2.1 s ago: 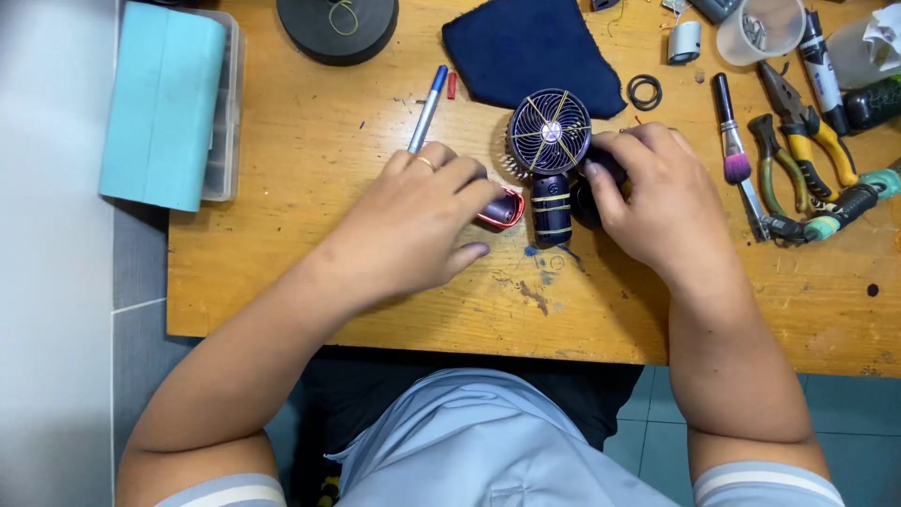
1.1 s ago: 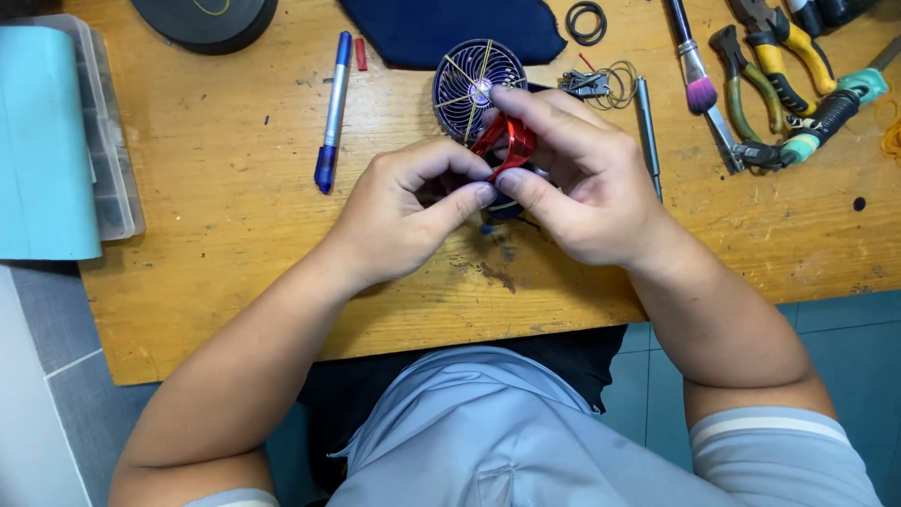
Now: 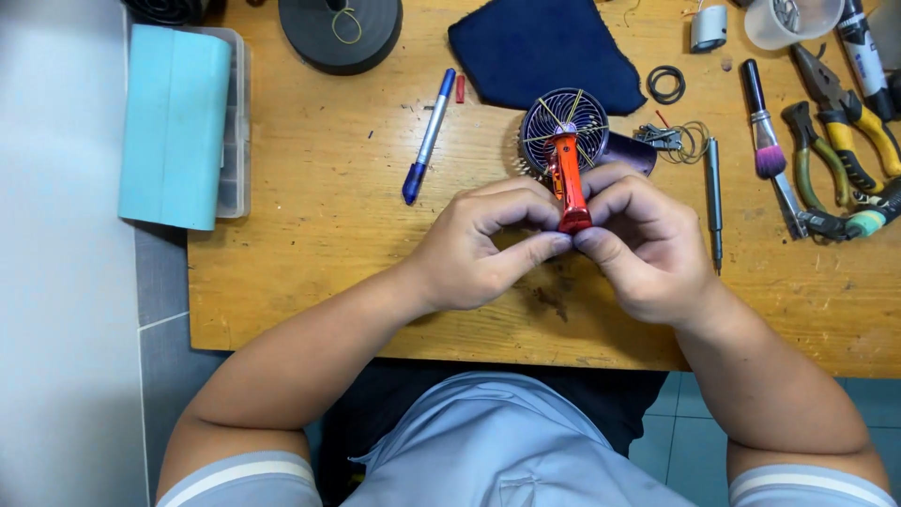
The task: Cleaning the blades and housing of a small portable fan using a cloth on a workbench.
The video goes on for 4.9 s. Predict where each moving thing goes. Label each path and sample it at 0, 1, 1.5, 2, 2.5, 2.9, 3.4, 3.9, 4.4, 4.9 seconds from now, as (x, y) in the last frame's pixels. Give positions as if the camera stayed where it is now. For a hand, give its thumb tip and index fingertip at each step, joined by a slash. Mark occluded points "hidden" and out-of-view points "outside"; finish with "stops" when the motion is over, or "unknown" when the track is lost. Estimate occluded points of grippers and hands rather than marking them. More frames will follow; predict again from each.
red plastic trim frame: (570, 183) (537, 201) (512, 135) (506, 142) (580, 219) (648, 235) (574, 203) (560, 198) (564, 192) (577, 244)
thin red oval trim ring: (555, 180) (503, 266) stops
navy blue cloth: (543, 54) (543, 54) (543, 54) (575, 50) (544, 172) (580, 215) (555, 215) (557, 239) (547, 222) (556, 276)
left hand: (567, 243)/(559, 234) (525, 186)/(547, 167) (502, 136)/(510, 164) (494, 139)/(510, 171) (570, 284)/(565, 237) (528, 184)/(551, 126) (535, 223)/(559, 186) (542, 228)/(546, 243) (530, 195)/(532, 231) (551, 231)/(551, 223)
right hand: (583, 231)/(590, 230) (554, 259)/(550, 243) (671, 72)/(682, 82) (643, 70)/(663, 83) (586, 204)/(576, 181) (604, 210)/(608, 185) (592, 185)/(566, 154) (579, 200)/(557, 201) (582, 187)/(558, 188) (569, 256)/(569, 265)

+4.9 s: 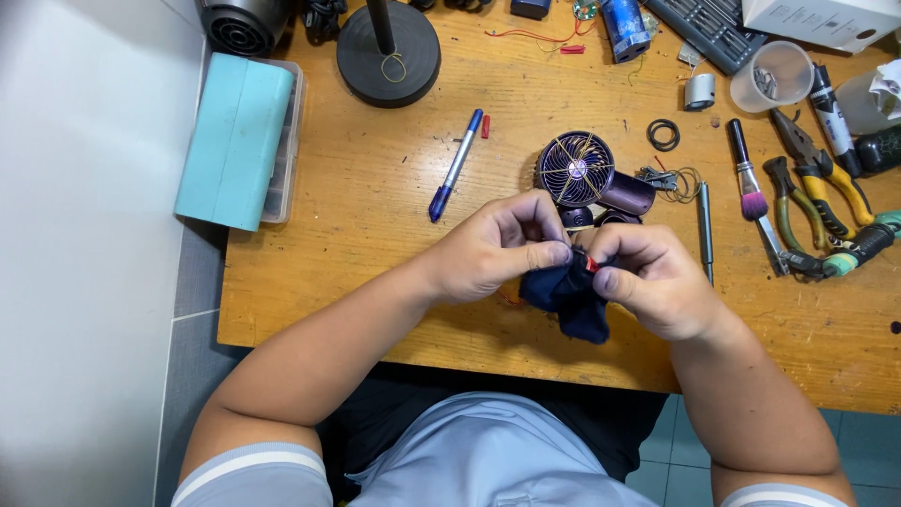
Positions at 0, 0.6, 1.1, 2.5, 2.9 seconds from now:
red plastic trim frame: (590, 262) (580, 247) (572, 235) (609, 220) (602, 248)
navy blue cloth: (569, 293) (565, 265) (593, 256) (584, 240) (583, 281)
left hand: (569, 249)/(568, 243) (562, 236)/(558, 228) (546, 210)/(540, 207) (560, 228)/(576, 194) (563, 272)/(570, 258)
right hand: (584, 272)/(582, 281) (590, 282)/(567, 250) (668, 211)/(596, 227) (637, 225)/(628, 251) (615, 248)/(601, 264)

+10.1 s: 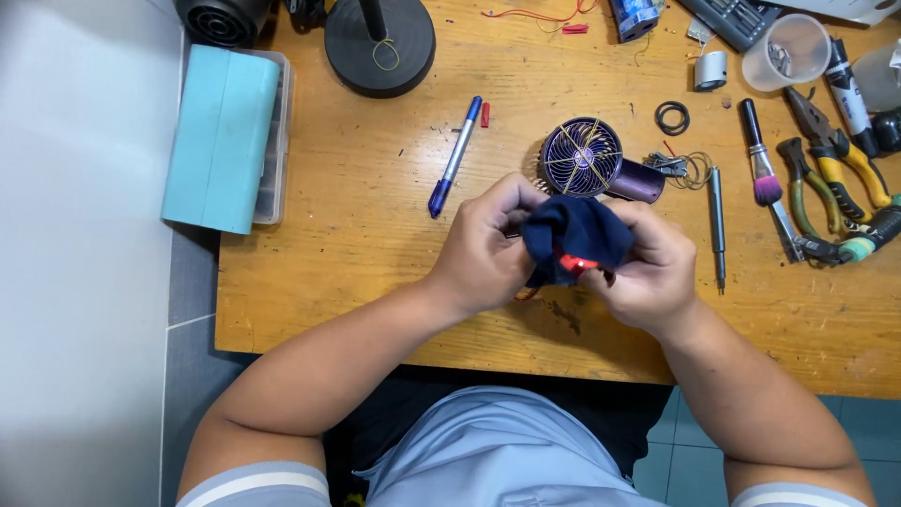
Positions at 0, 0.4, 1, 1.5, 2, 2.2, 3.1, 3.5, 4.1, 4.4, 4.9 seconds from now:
red plastic trim frame: (577, 263) (641, 238) (647, 255) (621, 265) (596, 267) (589, 272) (572, 244) (558, 217) (592, 269) (598, 264) (601, 263)
navy blue cloth: (574, 237) (614, 237) (604, 246) (599, 256) (601, 245) (596, 248) (635, 215) (575, 228) (611, 239) stops
left hand: (563, 226)/(554, 221) (581, 252)/(587, 228) (558, 238)/(582, 242) (600, 306)/(622, 254) (587, 282)/(616, 255) (588, 288)/(610, 245) (580, 266)/(588, 207) (578, 250)/(600, 200) (603, 289)/(629, 213) (599, 293)/(606, 174) (594, 296)/(597, 169)
right hand: (576, 248)/(595, 221) (615, 233)/(622, 242) (608, 227)/(613, 190) (595, 260)/(593, 226) (579, 246)/(588, 248) (587, 246)/(572, 221) (674, 218)/(631, 203) (625, 229)/(610, 207) (575, 279)/(607, 238) (581, 272)/(606, 228) (581, 267)/(595, 238)

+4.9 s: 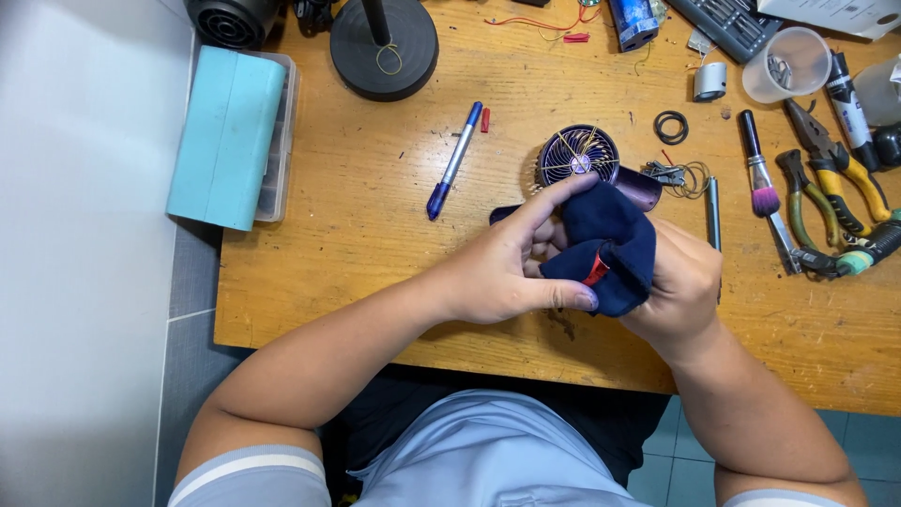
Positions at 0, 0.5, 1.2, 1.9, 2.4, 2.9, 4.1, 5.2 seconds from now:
red plastic trim frame: (597, 269) (598, 267) (597, 277) (602, 276) (599, 271) hidden (595, 252) (585, 230)
navy blue cloth: (608, 246) (597, 232) (591, 240) (598, 238) (594, 241) (584, 239) (603, 274) (589, 247)
left hand: (589, 301)/(596, 176) (584, 293)/(584, 172) (585, 304)/(590, 182) (593, 297)/(591, 173) (588, 299)/(587, 187) (582, 300)/(594, 220) (552, 228)/(573, 204) (554, 233)/(573, 216)
right hand: (577, 273)/(592, 244) (596, 251)/(623, 218) (592, 252)/(604, 235) (597, 267)/(595, 230) (604, 256)/(596, 239) (601, 276)/(585, 262) (642, 245)/(616, 238) (592, 245)/(613, 229)

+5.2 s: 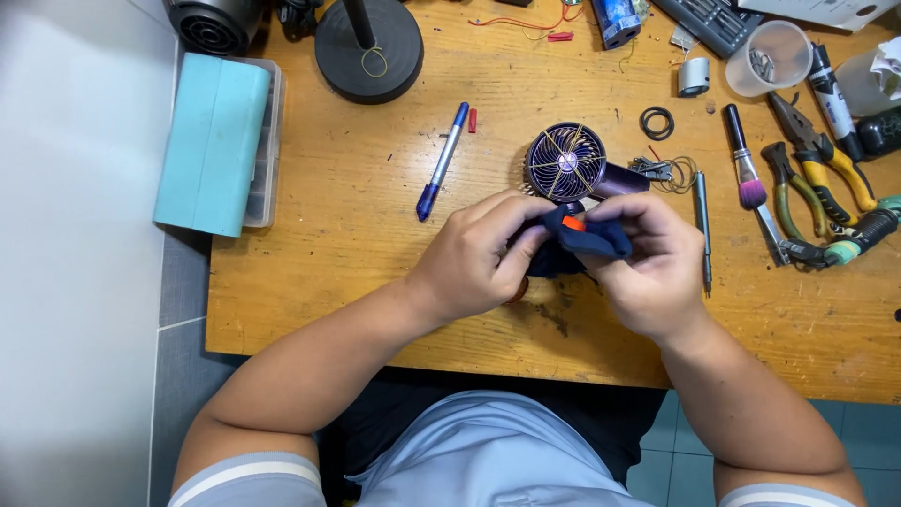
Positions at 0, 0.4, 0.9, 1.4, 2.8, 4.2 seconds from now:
red plastic trim frame: (573, 225) (563, 231) (568, 229) (573, 226) (549, 217) (554, 273)
navy blue cloth: (577, 242) (566, 248) (565, 259) (573, 244) (575, 239) (594, 250)
left hand: (542, 229)/(560, 211) (533, 227)/(549, 212) (536, 225)/(559, 217) (544, 234)/(559, 192) (548, 238)/(549, 225) (577, 292)/(576, 274)
right hand: (580, 240)/(601, 224) (561, 243)/(570, 247) (559, 245)/(569, 253) (582, 246)/(590, 235) (579, 227)/(582, 211) (610, 207)/(586, 213)

